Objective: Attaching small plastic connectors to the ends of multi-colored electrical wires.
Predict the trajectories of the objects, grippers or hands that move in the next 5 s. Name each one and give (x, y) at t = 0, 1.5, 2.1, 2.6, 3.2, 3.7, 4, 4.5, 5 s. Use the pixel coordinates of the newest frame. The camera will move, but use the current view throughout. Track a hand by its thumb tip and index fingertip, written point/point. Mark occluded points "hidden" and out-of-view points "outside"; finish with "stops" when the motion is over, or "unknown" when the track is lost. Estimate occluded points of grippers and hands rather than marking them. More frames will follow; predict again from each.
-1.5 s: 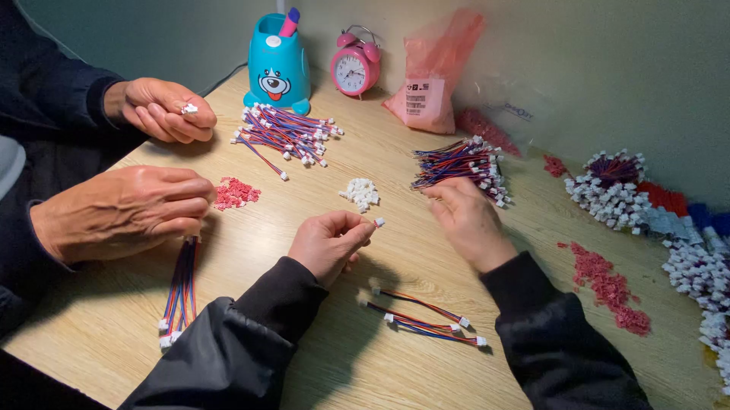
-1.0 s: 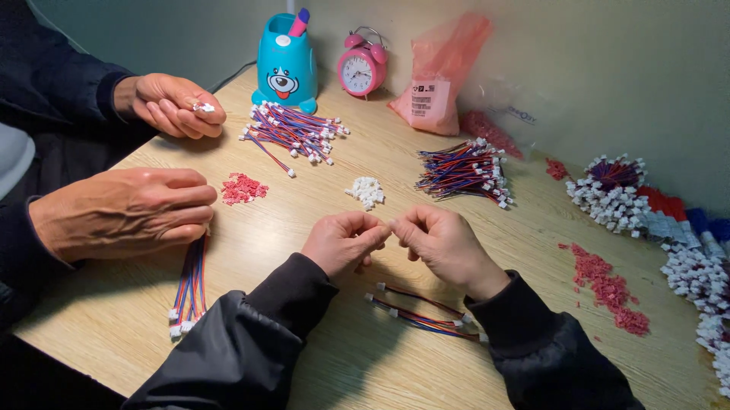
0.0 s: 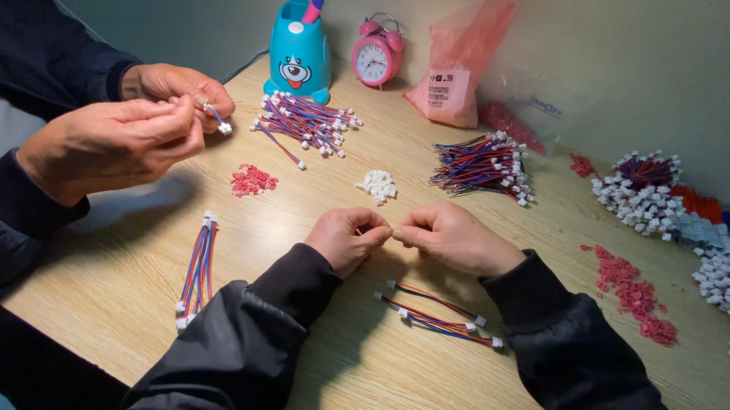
multi-colored wire with white plug: (394, 233) (398, 209) (403, 204) (400, 209) (399, 211) (397, 219) (398, 223) stops
left hand: (387, 235)/(388, 234) (382, 203)/(380, 205) (377, 202)/(376, 203) (378, 200)/(378, 204) (377, 201)/(376, 204) (379, 207)/(380, 210) (383, 211)/(384, 211) stops
right hand: (399, 235)/(397, 245) (400, 207)/(397, 214) (409, 205)/(405, 209) (404, 208)/(401, 214) (403, 209)/(400, 215) (400, 217)/(397, 216) (400, 217)/(396, 218) stops

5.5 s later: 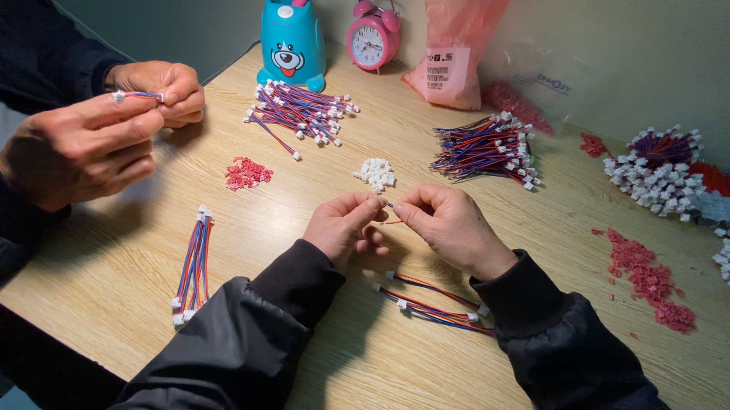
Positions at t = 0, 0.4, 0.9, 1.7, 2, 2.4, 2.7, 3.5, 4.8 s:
small white plastic connector: hidden hidden hidden hidden hidden (373, 210) (376, 209) (384, 207) (389, 211)
left hand: (379, 200)/(384, 204) (387, 201)/(384, 208) (366, 197)/(369, 186) (374, 196)/(371, 189) (375, 197)/(378, 193) (376, 220)/(375, 202) (378, 216)/(374, 212) (382, 201)/(388, 199) (387, 205)/(392, 202)
right hand: (399, 209)/(399, 211) (399, 212)/(397, 214) (415, 210)/(414, 212) (414, 210)/(413, 212) (412, 210)/(412, 212) (413, 212)/(411, 213) (413, 213)/(411, 214) (408, 216)/(406, 218) (407, 216)/(407, 219)

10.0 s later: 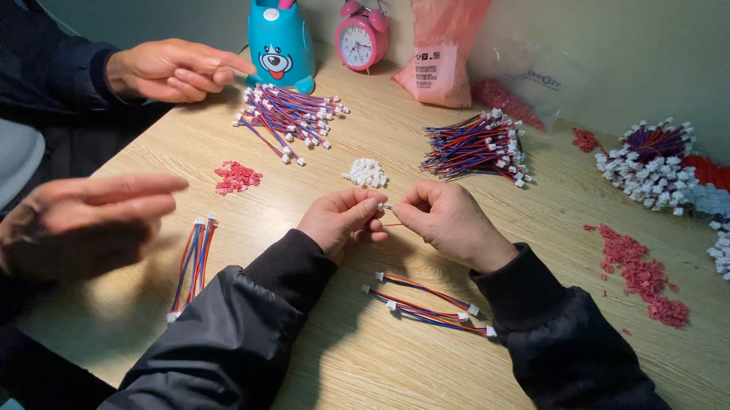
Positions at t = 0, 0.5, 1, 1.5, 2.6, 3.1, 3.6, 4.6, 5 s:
multi-colored wire with white plug: (396, 216) (395, 218) (391, 220) (391, 215) (390, 199) (389, 198) (389, 198) (408, 199) (460, 283)
small white plastic connector: (381, 206) (381, 209) (380, 207) (379, 204) (374, 199) (374, 199) (375, 199) (366, 194) hidden
left hand: (377, 199)/(383, 198) (379, 201)/(384, 198) (379, 201)/(384, 199) (377, 198)/(382, 195) (370, 191)/(376, 192) (370, 191)/(376, 191) (371, 193)/(377, 192) (365, 190)/(368, 186) (422, 259)/(426, 257)
right hand: (401, 211)/(402, 214) (397, 211)/(399, 215) (394, 212)/(392, 215) (392, 203)/(391, 207) (382, 195)/(385, 199) (382, 196)/(387, 200) (382, 197)/(388, 202) (494, 139)/(492, 137) (550, 223)/(559, 222)

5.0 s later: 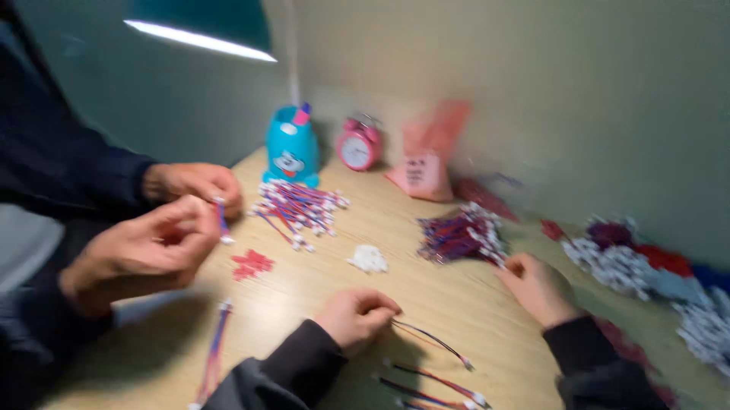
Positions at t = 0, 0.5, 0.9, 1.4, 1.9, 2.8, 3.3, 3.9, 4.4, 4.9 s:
multi-colored wire with white plug: (433, 339) (424, 345) (416, 349) (410, 345) stops
multi-colored wire with white plug: hidden hidden (498, 231) (412, 282) (405, 281) (401, 271) (372, 262) (377, 265) (375, 269) (387, 269)
left hand: (397, 317)/(401, 315) outside/(577, 384) (404, 344)/(402, 323) (407, 284)/(407, 275) (403, 288)/(402, 283) (364, 276)/(363, 276) (361, 261)/(359, 255) (363, 260)/(363, 261) (363, 261)/(365, 261) (320, 241)/(320, 236)
right hand: (506, 276)/(513, 276) (632, 271)/(628, 259) (509, 221)/(516, 212) (414, 290)/(415, 257) (407, 285)/(407, 267) (437, 266)/(434, 243) (385, 267)/(380, 269) (389, 269)/(384, 273) (380, 272)/(373, 269) (389, 265)/(390, 269)

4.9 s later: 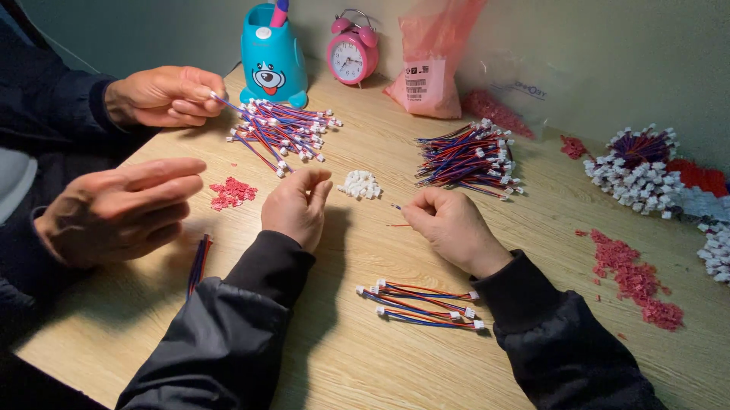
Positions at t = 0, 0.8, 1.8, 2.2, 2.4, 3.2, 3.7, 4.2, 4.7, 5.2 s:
multi-colored wire with white plug: (404, 216) (401, 221) (396, 226) (398, 227) (400, 225) (402, 228) (399, 231) stops
left hand: (332, 187)/(333, 182) (359, 222)/(360, 206) (384, 222)/(379, 207) (392, 226)/(386, 209) (384, 215)/(385, 205) (381, 217)/(379, 205) (387, 226)/(383, 208) (383, 221)/(378, 202) stops
right hand: (405, 212)/(407, 216) (405, 218)/(404, 221) (395, 225)/(393, 224) (399, 225)/(397, 223) (400, 223)/(399, 222) (402, 221)/(404, 223) (399, 224)/(407, 229) (396, 221)/(404, 228) (395, 221)/(398, 228) (396, 219)/(395, 223)

